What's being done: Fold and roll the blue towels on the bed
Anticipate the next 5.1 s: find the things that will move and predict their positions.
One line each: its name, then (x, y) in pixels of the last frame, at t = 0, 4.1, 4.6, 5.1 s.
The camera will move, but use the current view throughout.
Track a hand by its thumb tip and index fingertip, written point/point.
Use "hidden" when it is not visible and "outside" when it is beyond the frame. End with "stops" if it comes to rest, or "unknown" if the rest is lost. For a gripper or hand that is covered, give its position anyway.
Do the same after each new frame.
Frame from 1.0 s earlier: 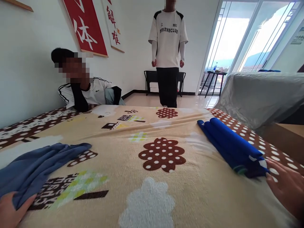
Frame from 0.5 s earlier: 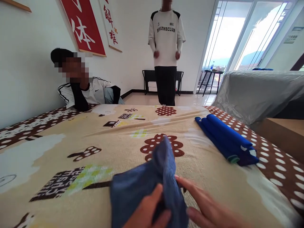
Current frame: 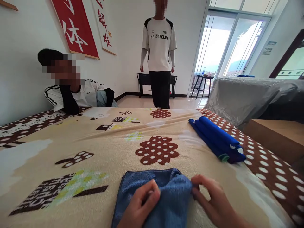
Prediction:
gray-blue towel with white lettering: (154, 199) (146, 186) (149, 181) (147, 177)
right hand: (191, 188)/(189, 186) (206, 155)/(200, 153) (198, 146)/(197, 143) (198, 142)/(197, 141)

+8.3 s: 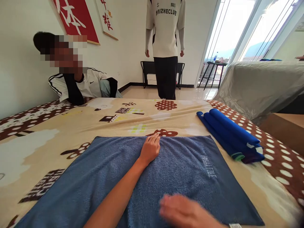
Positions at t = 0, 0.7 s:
gray-blue towel with white lettering: (151, 179) (157, 177)
left hand: (160, 142)/(162, 136) (164, 148)/(167, 141)
right hand: outside/(156, 211) (199, 141)/(199, 135)

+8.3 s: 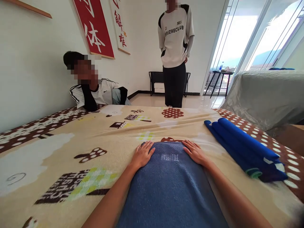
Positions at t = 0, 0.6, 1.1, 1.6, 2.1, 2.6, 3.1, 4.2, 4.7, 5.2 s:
left hand: (155, 149)/(154, 143) (148, 141)/(146, 140) (155, 143)/(158, 137) (152, 145)/(151, 141) (143, 140)/(141, 139) (161, 151)/(162, 142) (165, 186)/(167, 167) unknown
right hand: (183, 148)/(181, 142) (188, 143)/(190, 143) (179, 146)/(178, 141) (190, 145)/(190, 143) (189, 141)/(191, 140) (172, 151)/(171, 143) (176, 183)/(173, 165) unknown

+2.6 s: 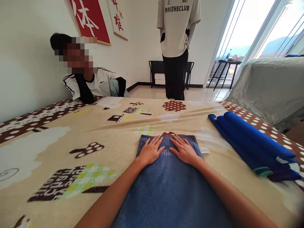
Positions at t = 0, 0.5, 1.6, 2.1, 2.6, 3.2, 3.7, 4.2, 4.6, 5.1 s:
gray-blue towel with white lettering: (170, 179) (172, 185) hidden hidden (171, 186) (170, 187) (171, 187) (171, 187) (170, 186) (171, 190)
left hand: (162, 147)/(162, 138) (165, 185)/(168, 165) unknown
right hand: (173, 147)/(172, 138) (178, 182)/(174, 162) unknown

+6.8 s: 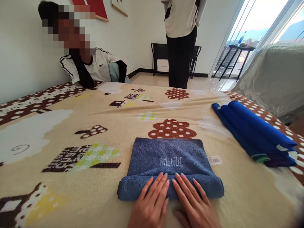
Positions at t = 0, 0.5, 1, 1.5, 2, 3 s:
gray-blue towel with white lettering: (170, 171) (170, 170) (170, 176) (168, 173) (169, 173) (167, 176)
left hand: (162, 199)/(170, 183) (127, 197)/(142, 180) (126, 187)/(136, 175) (145, 190)/(149, 170) (128, 190)/(140, 174) (154, 189)/(159, 166)
right hand: (180, 204)/(174, 184) (212, 195)/(203, 176) (216, 189)/(207, 176) (199, 190)/(193, 169) (212, 189)/(204, 173) (184, 188)/(177, 164)

